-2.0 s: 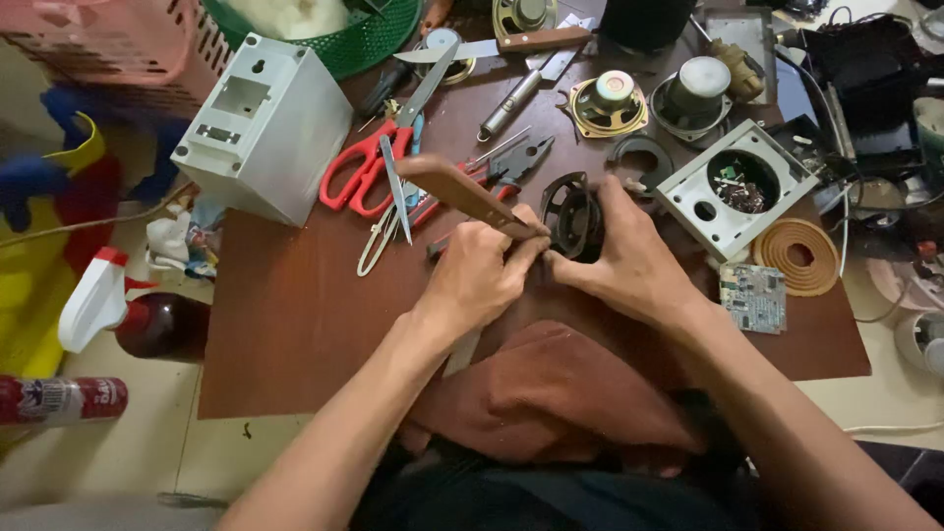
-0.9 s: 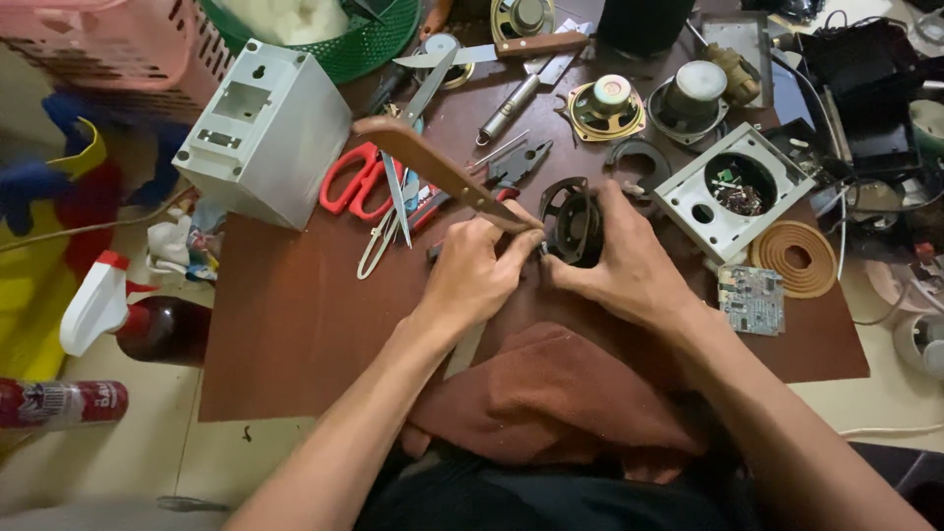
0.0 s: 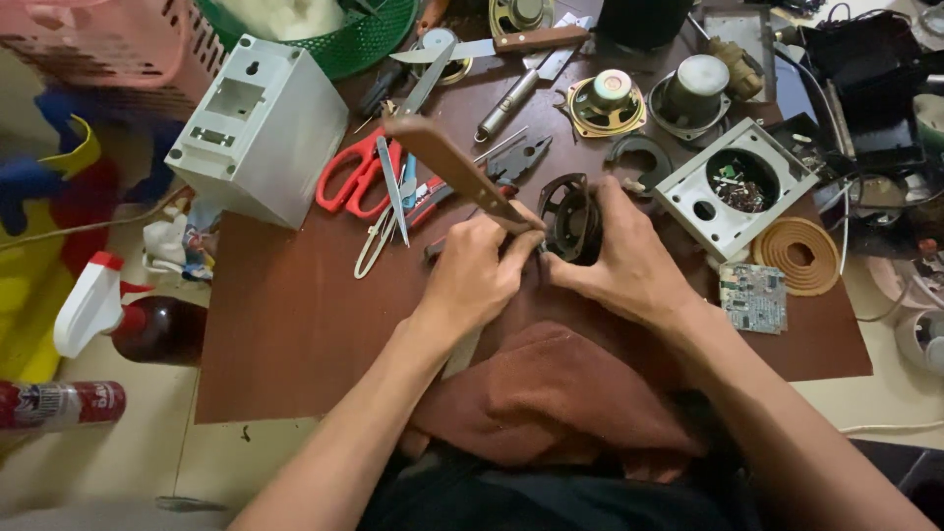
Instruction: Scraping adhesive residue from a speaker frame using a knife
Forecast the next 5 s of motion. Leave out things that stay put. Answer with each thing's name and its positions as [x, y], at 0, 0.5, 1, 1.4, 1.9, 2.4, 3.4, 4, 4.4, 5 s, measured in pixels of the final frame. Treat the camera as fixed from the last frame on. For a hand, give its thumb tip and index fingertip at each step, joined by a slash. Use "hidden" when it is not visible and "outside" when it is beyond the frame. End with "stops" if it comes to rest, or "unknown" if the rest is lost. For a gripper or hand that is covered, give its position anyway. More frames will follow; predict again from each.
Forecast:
wooden-handled knife with straight blade: [475, 186] [471, 189] [475, 182] [469, 175] [471, 184] [476, 195] [476, 170] [474, 167] [500, 193] [444, 225]

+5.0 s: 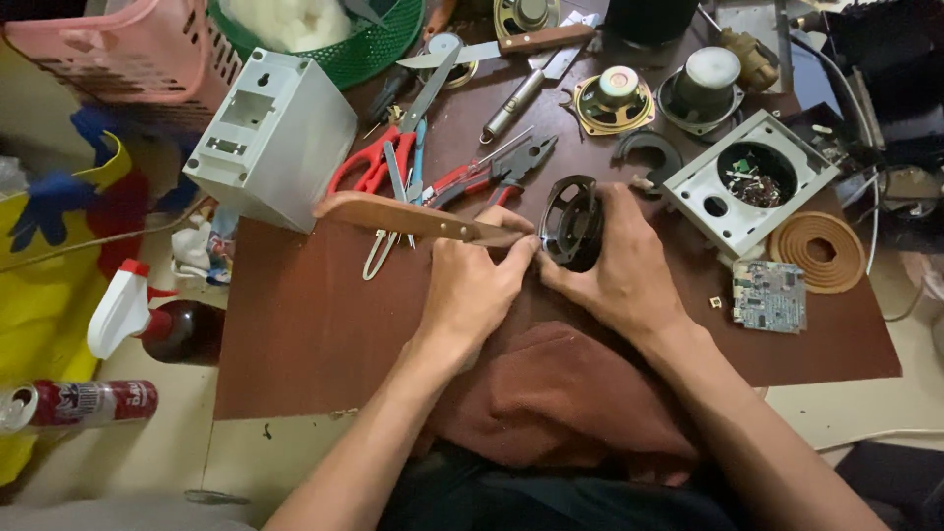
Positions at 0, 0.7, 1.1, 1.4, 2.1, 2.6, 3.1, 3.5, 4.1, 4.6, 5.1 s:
wooden-handled knife with straight blade: [447, 227] [452, 220] [449, 207] [455, 207] [487, 211] [461, 201] [478, 205] [455, 212] [432, 200] [448, 145] [443, 142]
left hand: [532, 237]/[532, 229] [529, 226]/[533, 222] [533, 230]/[540, 224] [535, 231]/[541, 222] [538, 239]/[542, 230] [541, 235]/[541, 228] [537, 243]/[540, 234] [536, 246]/[541, 237] [531, 230]/[523, 223] [527, 218]/[520, 206] [524, 218]/[530, 214]

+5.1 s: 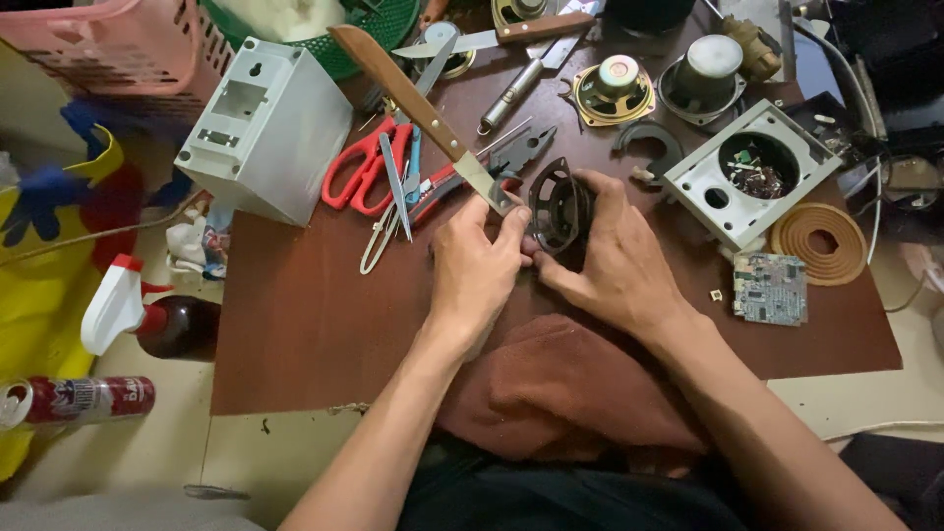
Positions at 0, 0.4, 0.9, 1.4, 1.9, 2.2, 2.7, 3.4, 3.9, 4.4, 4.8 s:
wooden-handled knife with straight blade: [440, 133] [448, 122] [456, 127] [454, 131] [455, 128] [455, 127] [456, 130] [458, 125] [459, 128] [480, 130] [468, 128]

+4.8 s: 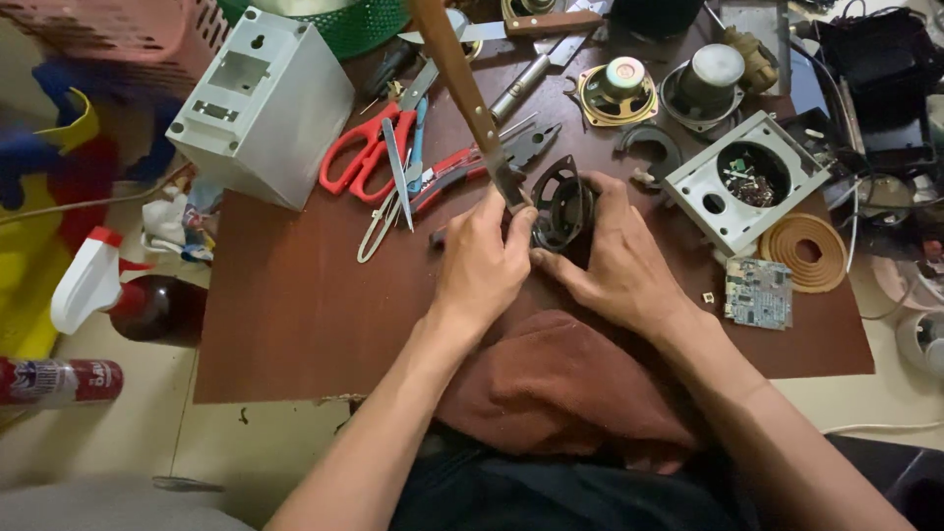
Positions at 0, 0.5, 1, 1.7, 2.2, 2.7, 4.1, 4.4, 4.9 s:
wooden-handled knife with straight blade: [478, 118] [475, 116] [474, 119] [462, 118] [497, 103] [495, 102] [522, 142] stops
black speaker frame: [562, 205] [563, 206] [563, 205] [563, 206] [575, 195] [628, 225] [591, 226] [590, 229] [581, 231]
left hand: [531, 211]/[526, 208] [530, 209]/[527, 208] [532, 215]/[529, 211] [528, 222]/[523, 217] [516, 214]/[499, 194] [553, 179]/[544, 156] [539, 235]/[549, 229] [545, 236]/[551, 238] [539, 244]/[544, 249]
right hand: [537, 256]/[576, 173] [537, 256]/[579, 176] [538, 253]/[580, 170] [538, 257]/[579, 175] [557, 235]/[603, 169] [625, 261]/[661, 205] [546, 261]/[607, 200] [548, 264]/[604, 200] [546, 281]/[599, 200]

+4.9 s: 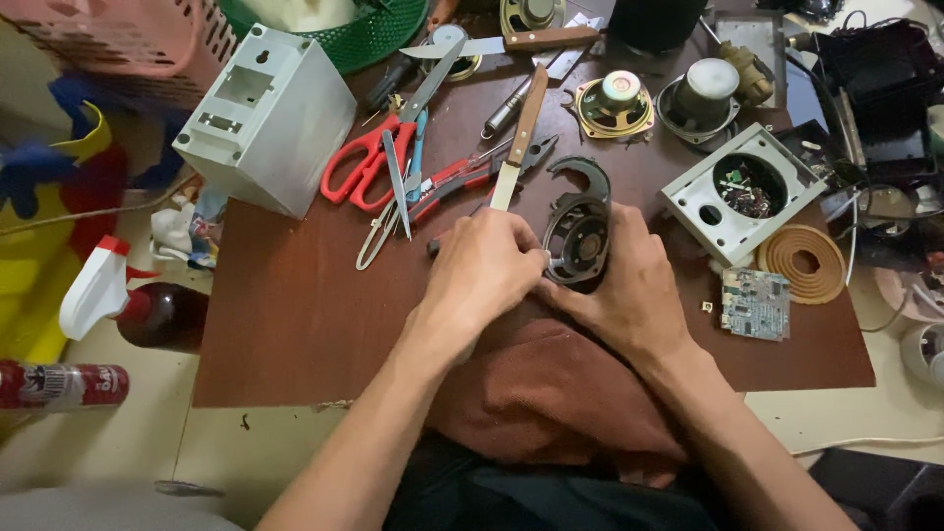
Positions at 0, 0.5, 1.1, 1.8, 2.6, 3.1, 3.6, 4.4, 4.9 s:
left hand: [534, 253]/[540, 258] [548, 242]/[539, 246] [556, 219]/[545, 220] [543, 243]/[531, 244] [536, 245]/[532, 245] [548, 236]/[531, 235] [608, 144]/[603, 152] [640, 173]/[655, 169] [642, 169]/[638, 159]
right hand: [542, 290]/[594, 210] [541, 283]/[584, 213] [549, 279]/[586, 212] [546, 276]/[585, 211] [547, 274]/[582, 208] [547, 272]/[581, 206] [541, 277]/[593, 215] [534, 266]/[598, 222] [536, 258]/[602, 212]

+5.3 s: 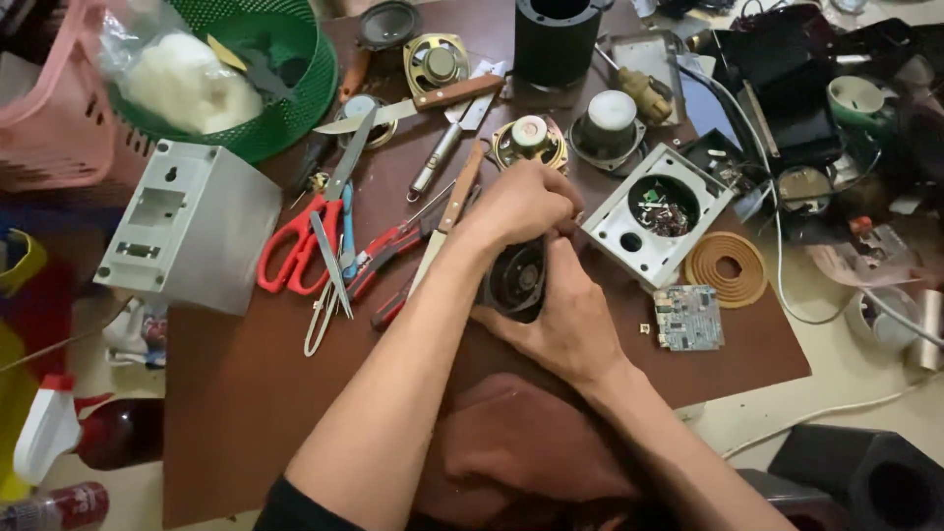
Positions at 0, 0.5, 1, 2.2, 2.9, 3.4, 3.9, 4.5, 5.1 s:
black speaker frame: [516, 276] [526, 287] [528, 274] [534, 319] [519, 293] [522, 288] [528, 296] stops
shallow metal tray: [645, 71] [645, 71] [645, 71] [645, 71] [645, 71] [645, 71] [649, 81] [652, 49] [740, 50]
tan soldering gun: [646, 94] [646, 94] [646, 94] [646, 94] [646, 94] [646, 94] [646, 94] [650, 81] [732, 66]
left hand: [570, 224]/[584, 217] [567, 179]/[563, 179] [543, 264]/[539, 232] [554, 326]/[523, 258] [472, 322]/[462, 254] [500, 341]/[513, 290] [505, 341]/[514, 307] stops
right hand: [468, 311]/[533, 255] [483, 317]/[538, 259] [559, 291]/[565, 238] [554, 247]/[551, 233] [527, 298]/[538, 260] [534, 280]/[536, 247] [698, 99]/[721, 96] [681, 67]/[690, 75] [765, 57]/[754, 59]

